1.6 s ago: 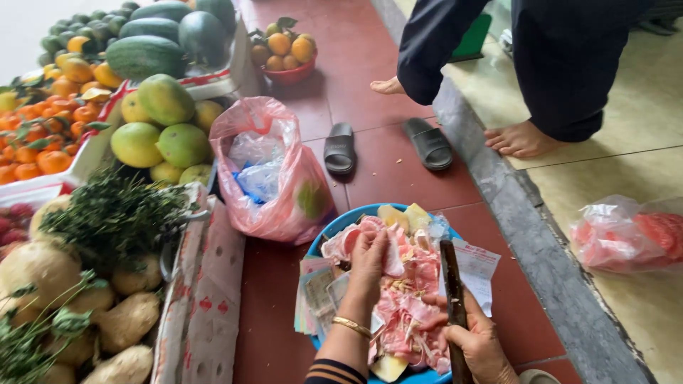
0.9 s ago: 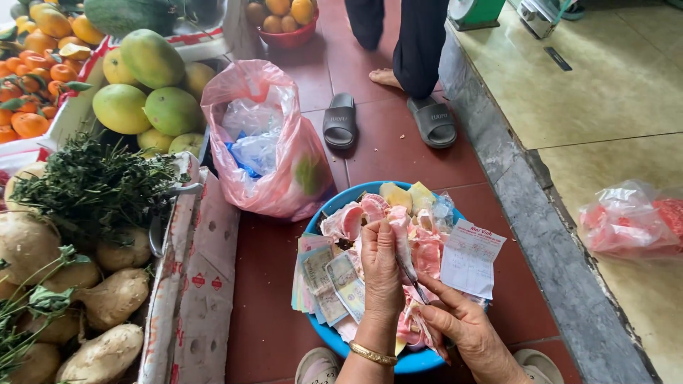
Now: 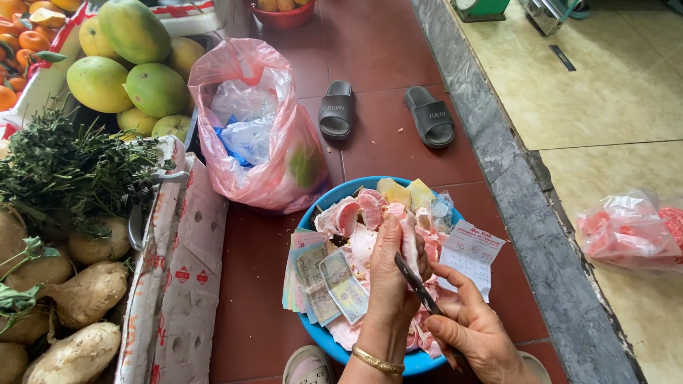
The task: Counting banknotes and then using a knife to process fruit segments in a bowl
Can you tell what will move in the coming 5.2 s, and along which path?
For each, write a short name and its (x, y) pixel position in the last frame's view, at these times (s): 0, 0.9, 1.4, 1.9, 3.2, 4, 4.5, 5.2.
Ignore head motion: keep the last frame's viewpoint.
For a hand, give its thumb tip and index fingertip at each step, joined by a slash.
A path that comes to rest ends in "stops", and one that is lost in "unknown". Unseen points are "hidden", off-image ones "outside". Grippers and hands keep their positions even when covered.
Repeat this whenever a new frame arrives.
dark-bladed knife: (431, 305) (453, 294) (458, 281) (469, 277) (443, 264) (458, 260) (434, 276) (388, 307)
pink pomelo segment: (408, 243) (415, 248) (424, 251) (431, 261) (420, 262) (426, 247) (385, 244) (373, 232)
left hand: (397, 215)/(403, 236) (404, 213)/(419, 223) (416, 221)/(428, 224) (433, 222)/(442, 223) (422, 231)/(418, 225) (437, 237)/(444, 225) (363, 230)/(370, 221) (343, 229)/(362, 208)
right hand: (434, 320)/(431, 269) (454, 314)/(449, 256) (448, 300)/(455, 237) (465, 299)/(473, 238) (447, 275)/(436, 230) (466, 247)/(442, 236) (445, 255)/(450, 274) (383, 245)/(385, 243)

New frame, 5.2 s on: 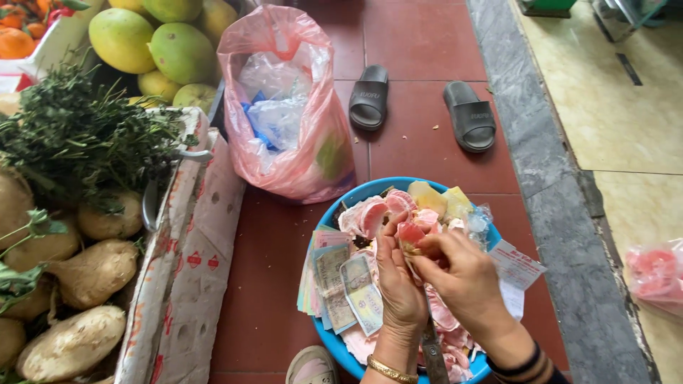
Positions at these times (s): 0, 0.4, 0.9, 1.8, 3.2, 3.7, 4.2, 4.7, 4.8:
pink pomelo segment: (411, 243) (410, 252) (448, 266) (454, 250) (455, 262) (436, 257) (426, 259) (442, 265) (444, 266)
left hand: (378, 236)/(401, 214) (396, 235)/(394, 217) (446, 249)/(430, 230) (454, 252)/(445, 232) (455, 248)/(454, 245) (425, 239)/(428, 235) (410, 235)/(418, 230) (437, 240)/(437, 243) (442, 242)/(439, 246)
right hand: (420, 258)/(423, 257) (436, 272)/(438, 254) (466, 247)/(465, 225) (473, 236)/(471, 238) (469, 254)/(467, 257) (438, 276)/(442, 283) (443, 283)/(444, 280) (488, 250)/(484, 251) (492, 240)/(489, 240)

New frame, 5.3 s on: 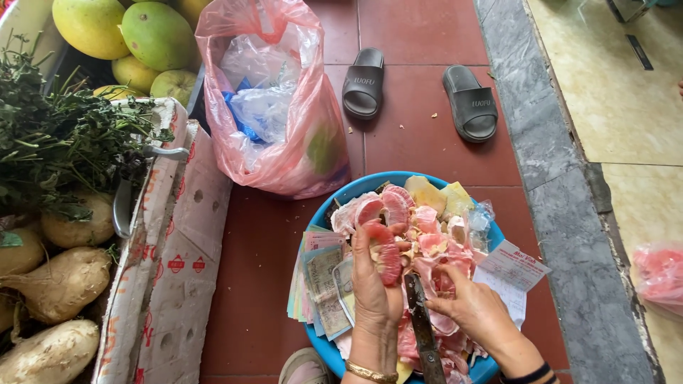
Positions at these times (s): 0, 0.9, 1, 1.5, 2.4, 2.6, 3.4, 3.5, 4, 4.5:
pink pomelo segment: (384, 253) (437, 262) (435, 266) (436, 261) (425, 254) (423, 254) (421, 248) (422, 248) (421, 253) (420, 256)
left hand: (363, 228)/(379, 226) (431, 237)/(431, 231) (432, 239)/(433, 235) (428, 236)/(429, 229) (412, 236)/(417, 221) (411, 238)/(415, 221) (410, 238)/(410, 222) (409, 237)/(408, 221) (411, 237)/(416, 220) (410, 237)/(414, 224)
right hand: (429, 296)/(440, 274) (444, 253)/(446, 249) (448, 256)/(448, 250) (442, 257)/(445, 255) (435, 262)/(435, 262) (434, 260)/(434, 264) (431, 264)/(434, 251) (435, 261)/(434, 250) (434, 272)/(435, 273) (441, 273)/(439, 269)

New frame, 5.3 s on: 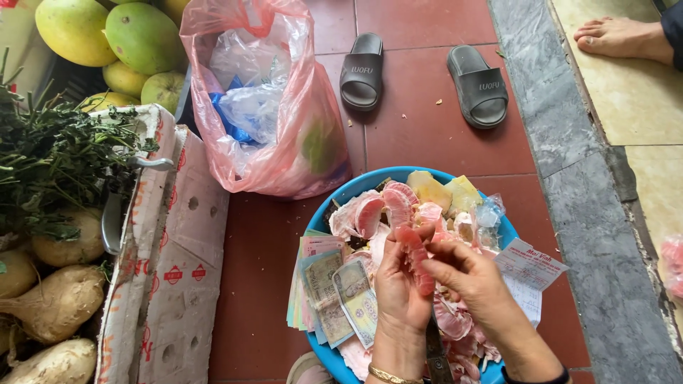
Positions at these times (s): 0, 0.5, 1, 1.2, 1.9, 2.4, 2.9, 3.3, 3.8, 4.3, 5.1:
dark-bladed knife: (434, 347) (434, 347) (462, 343) (473, 342) (493, 348) (446, 351) (451, 349) (460, 342) (489, 332) (482, 358) (469, 348)
pink pomelo segment: (417, 259) (414, 270) (415, 277) (406, 271) (411, 278) (403, 269) (405, 270) (432, 273) (454, 291) (445, 279) (438, 272)
left hand: (405, 237)/(407, 228) (395, 235)/(411, 227) (385, 235)/(406, 232) (381, 234)/(396, 227) (370, 236)/(396, 226) (358, 246)/(383, 224) (360, 248)/(387, 227) (387, 246)/(408, 228) (434, 244)/(443, 232) (411, 250)/(430, 227) (405, 263)/(418, 225)
right hand: (426, 267)/(423, 247) (447, 288)/(448, 270) (447, 374)/(444, 317) (486, 353)/(456, 323) (485, 345)/(490, 284) (447, 370)/(462, 308) (446, 364)/(467, 304) (453, 355)/(469, 291) (495, 348)/(486, 291) (489, 382)/(501, 303) (469, 374)/(471, 302)

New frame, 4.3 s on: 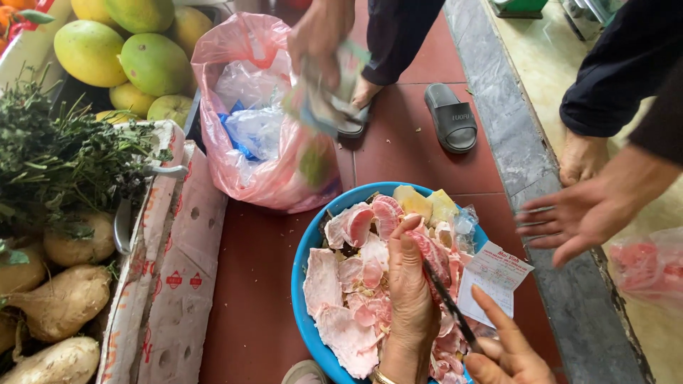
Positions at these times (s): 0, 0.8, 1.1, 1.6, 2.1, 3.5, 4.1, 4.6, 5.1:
dark-bladed knife: (465, 329) (453, 320) (455, 303) (459, 303) (523, 310) (455, 310) (457, 288) (447, 282) (440, 290)
pink pomelo segment: (432, 261) (427, 254) (439, 259) (444, 265) (452, 278) (431, 272) (430, 288) (428, 291) (403, 264)
left hand: (404, 237)/(418, 221) (401, 243)/(409, 219) (408, 250)/(414, 227) (415, 252)/(420, 225) (438, 254)/(447, 232) (415, 252)/(433, 257) (421, 257)/(432, 256) (428, 256)/(434, 260) (387, 239)/(402, 242)
right hand: (472, 355)/(479, 290) (455, 347)/(454, 290) (449, 325)/(453, 267) (451, 324)/(451, 271) (533, 307)/(506, 277) (457, 337)/(449, 279) (450, 310)/(442, 257) (443, 310)/(442, 270) (434, 295)/(435, 274)

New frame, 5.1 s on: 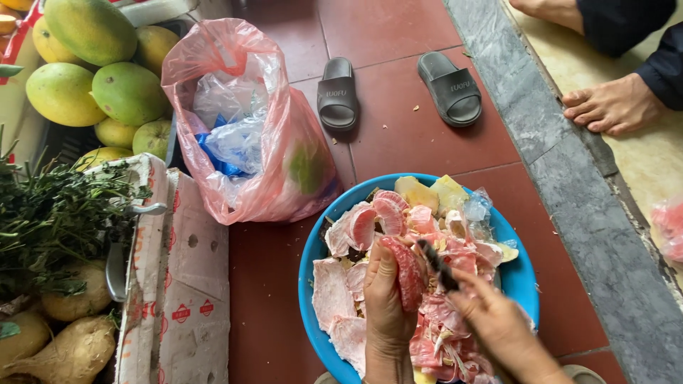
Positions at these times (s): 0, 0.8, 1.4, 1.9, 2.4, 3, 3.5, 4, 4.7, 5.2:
dark-bladed knife: (456, 290) (462, 348) (462, 348) (462, 348) (462, 348) (462, 348) (473, 327) (508, 343) outside (479, 366)
pink pomelo segment: (408, 272) (413, 268) outside outside hidden hidden hidden hidden hidden hidden
pink pomelo segment: (390, 211) (390, 211) (390, 211) (390, 211) (390, 211) (389, 208) (385, 207) (379, 241) (425, 275) (439, 268)
left hand: (386, 247)/(404, 247) (388, 241)/(409, 243) (576, 246)/(567, 222) (539, 234)/(529, 214) (447, 215)/(431, 200) (386, 211)/(377, 198) (383, 209)/(368, 198) (365, 234)/(361, 218) (410, 257)/(413, 246) (427, 248)/(428, 243)
right hand: (450, 296)/(451, 269) (466, 273)/(473, 245) outside outside outside (441, 372)/(431, 308) (477, 360)/(461, 325) (471, 338)/(471, 297) (463, 364)/(447, 306) (468, 352)/(458, 310)

